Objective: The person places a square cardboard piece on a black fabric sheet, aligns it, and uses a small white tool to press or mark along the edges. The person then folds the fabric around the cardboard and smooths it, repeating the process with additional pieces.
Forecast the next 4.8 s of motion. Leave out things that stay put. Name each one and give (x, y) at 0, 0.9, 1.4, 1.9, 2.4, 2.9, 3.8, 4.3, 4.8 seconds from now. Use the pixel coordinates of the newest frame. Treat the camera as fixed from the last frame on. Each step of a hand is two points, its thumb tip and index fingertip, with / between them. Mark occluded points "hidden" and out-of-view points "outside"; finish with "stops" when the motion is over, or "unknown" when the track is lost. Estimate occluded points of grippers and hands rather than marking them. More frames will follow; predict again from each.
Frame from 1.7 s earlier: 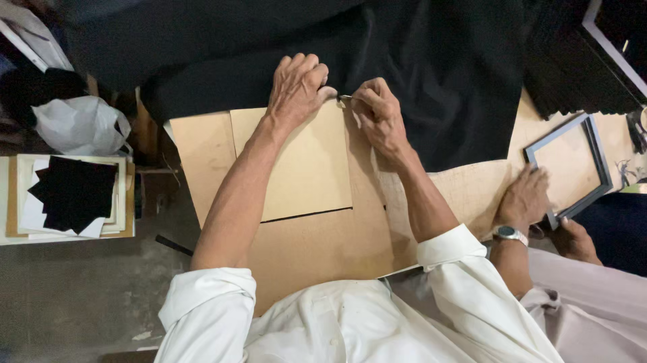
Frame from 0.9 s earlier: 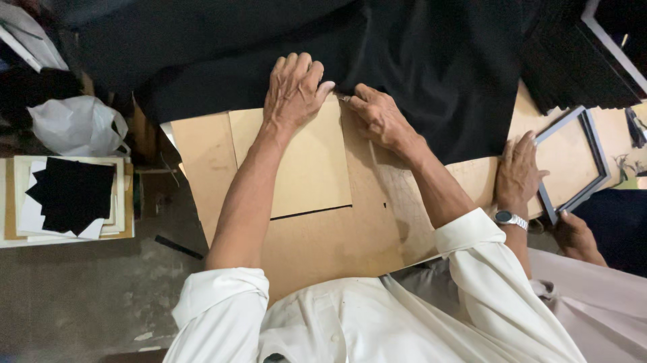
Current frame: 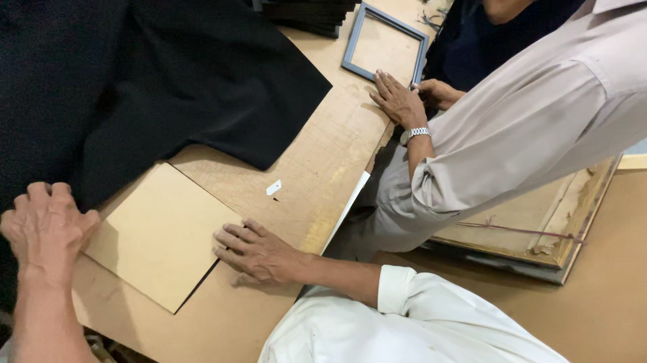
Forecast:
square tan cardboard piece: (162, 237) (162, 237) (162, 237) (162, 237) (162, 237) (158, 247) (214, 251) (260, 224) (217, 267)
large black fabric sheet: (111, 86) (145, 102) (133, 98) (131, 107) (128, 117) stops
black fabric square: hidden hidden hidden hidden (206, 270) (206, 270) (148, 209) (69, 326) (89, 281)
left hand: (84, 209)/(58, 201) (73, 213)/(57, 213) (52, 211)/(52, 204) unknown
right hand: (235, 278)/(219, 246) (240, 269)/(221, 236) (239, 267)/(218, 236) (240, 267)/(220, 237) (249, 235)/(247, 207) (222, 225)/(218, 217) (293, 218)/(279, 206) (321, 209)/(310, 195) (273, 223)/(261, 206)

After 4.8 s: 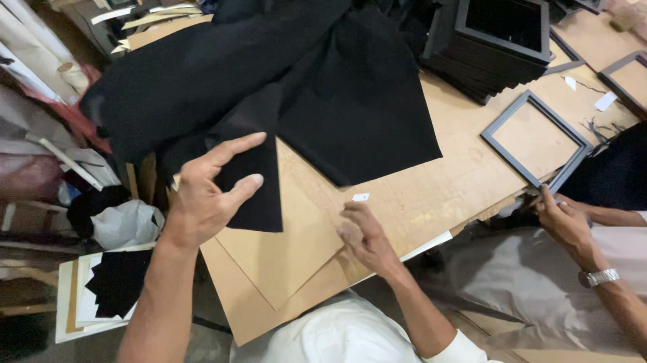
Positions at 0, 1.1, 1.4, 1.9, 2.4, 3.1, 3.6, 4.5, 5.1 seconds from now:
square tan cardboard piece: (280, 237) (281, 245) (281, 245) (281, 245) (278, 249) (367, 233) (412, 222) (300, 257) (300, 257)
large black fabric sheet: (288, 81) (288, 81) (288, 81) (288, 81) (288, 81) (272, 98) (272, 108) (273, 108) (299, 94)
left hand: (258, 181)/(258, 137) (208, 267)/(191, 251) (241, 257)/(227, 241) (277, 233)/(269, 219) (261, 269)/(238, 255) (283, 113)/(271, 117) (284, 114)/(269, 127) (287, 176)/(269, 156) (297, 203)/(284, 182)
right hand: (341, 230)/(341, 211) (592, 168)/(592, 154) (408, 59)/(411, 45) (353, 205)/(346, 184) (314, 248)/(324, 220) (414, 238)/(413, 226) (443, 240)/(442, 230) (389, 202)/(397, 193) (436, 165)/(440, 161)

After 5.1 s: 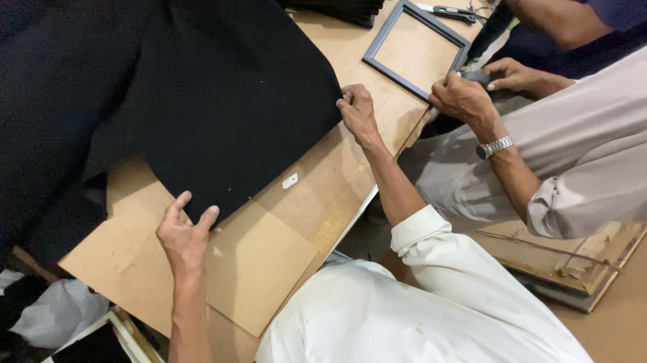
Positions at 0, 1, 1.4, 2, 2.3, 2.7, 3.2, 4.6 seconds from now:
square tan cardboard piece: (255, 264) (255, 264) (255, 264) (255, 264) (255, 264) (239, 303) (179, 347) (260, 222)
large black fabric sheet: (152, 91) (180, 73) (182, 78) (177, 89) (186, 143) stops
left hand: (217, 211)/(193, 195) (105, 189)/(67, 184) (103, 191)/(76, 185) (106, 215)/(95, 209) (178, 303)/(160, 297) (226, 336)/(194, 335) outside (215, 249)/(208, 236)
right hand: (342, 104)/(344, 98) (243, 231)/(237, 210) (248, 215)/(238, 209) (245, 231)/(237, 216) (295, 242)/(287, 219) (281, 274)/(277, 246) (301, 193)/(298, 173) (319, 189)/(313, 196)

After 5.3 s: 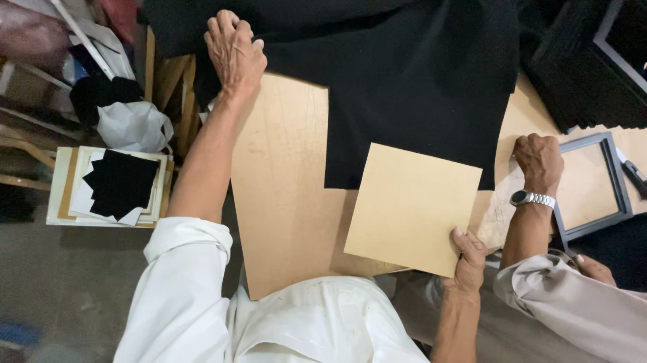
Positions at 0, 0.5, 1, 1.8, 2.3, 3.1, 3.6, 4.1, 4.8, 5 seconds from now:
square tan cardboard piece: (414, 209) (382, 135) (374, 137) (371, 141) (373, 140) stops
large black fabric sheet: (359, 50) (388, 16) stops
left hand: (262, 43)/(251, 38) (277, 71)/(265, 63) (332, 150)/(328, 145) (327, 152)/(325, 152) (327, 153)/(327, 148) (329, 149)/(328, 147) (329, 150)/(328, 147) (327, 150)/(327, 148) (391, 154)/(385, 134) (395, 162)/(387, 131)
right hand: (458, 229)/(450, 220) (434, 140)/(431, 152) (408, 165)/(413, 156) (412, 165)/(414, 159) (415, 162)/(416, 157) (413, 160)/(415, 156) (414, 162)/(415, 157) (413, 161)/(415, 156) (460, 182)/(469, 173) (471, 179)/(474, 176)

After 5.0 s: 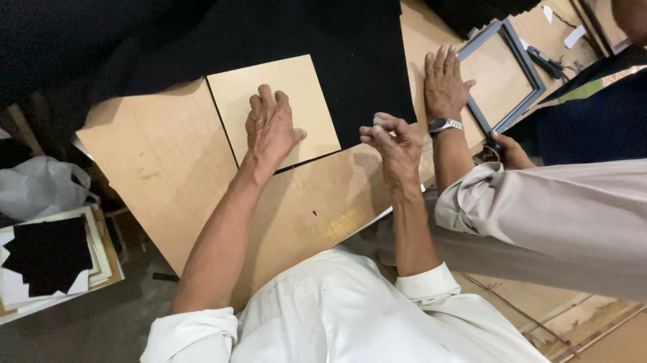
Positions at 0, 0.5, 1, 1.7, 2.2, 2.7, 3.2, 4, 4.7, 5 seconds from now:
small white blade: (378, 123) (280, 48) (202, 61) (201, 59) (205, 68) hidden hidden hidden hidden hidden
left hand: (302, 135)/(281, 105) (312, 140)/(272, 87) (307, 143)/(270, 86) (307, 141)/(273, 85) (304, 141)/(270, 89) (303, 139)/(268, 87) (307, 140)/(266, 88) (310, 141)/(264, 80) (317, 137)/(266, 78) (320, 138)/(267, 77)
right hand: (377, 127)/(378, 122) (284, 57)/(282, 51) (211, 59)/(206, 57) (211, 54)/(199, 52) (213, 69)/(200, 63) (213, 68)/(213, 67) (224, 69)/(226, 66) (272, 62)/(259, 58) (323, 47)/(326, 48) (325, 49)/(329, 49)

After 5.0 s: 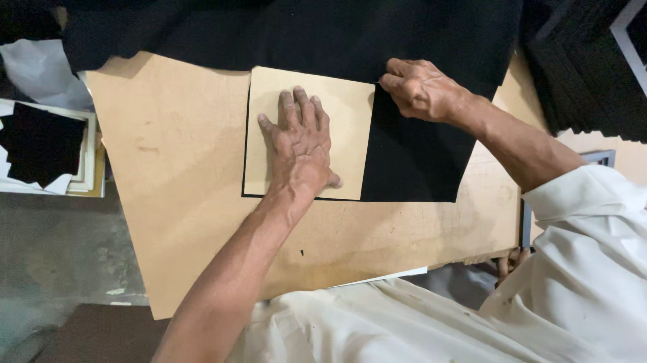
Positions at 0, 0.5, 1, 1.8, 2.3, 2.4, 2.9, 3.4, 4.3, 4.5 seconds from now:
large black fabric sheet: (323, 32) (323, 32) (323, 32) (323, 32) (323, 32) (323, 32) outside outside outside outside
small white blade: hidden (403, 73) (382, 91) (352, 178) (334, 227) (336, 221) (341, 219) (341, 219) (356, 218) (360, 218)
left hand: (342, 189)/(315, 99) (345, 197)/(344, 102) (335, 196)/(353, 104) (337, 196)/(353, 105) (335, 198)/(345, 109) (337, 197)/(339, 112) (340, 189)/(335, 112) (340, 190)/(334, 113) (373, 117)/(371, 90) (387, 96)/(394, 65)
right hand: (395, 88)/(399, 90) (399, 83)/(397, 78) (381, 95)/(385, 90) (370, 167)/(371, 170) (336, 236)/(344, 223) (351, 212)/(365, 196) (494, 83)/(496, 79) (502, 48)/(533, 32) (343, 230)/(347, 227) (360, 228)/(364, 223)

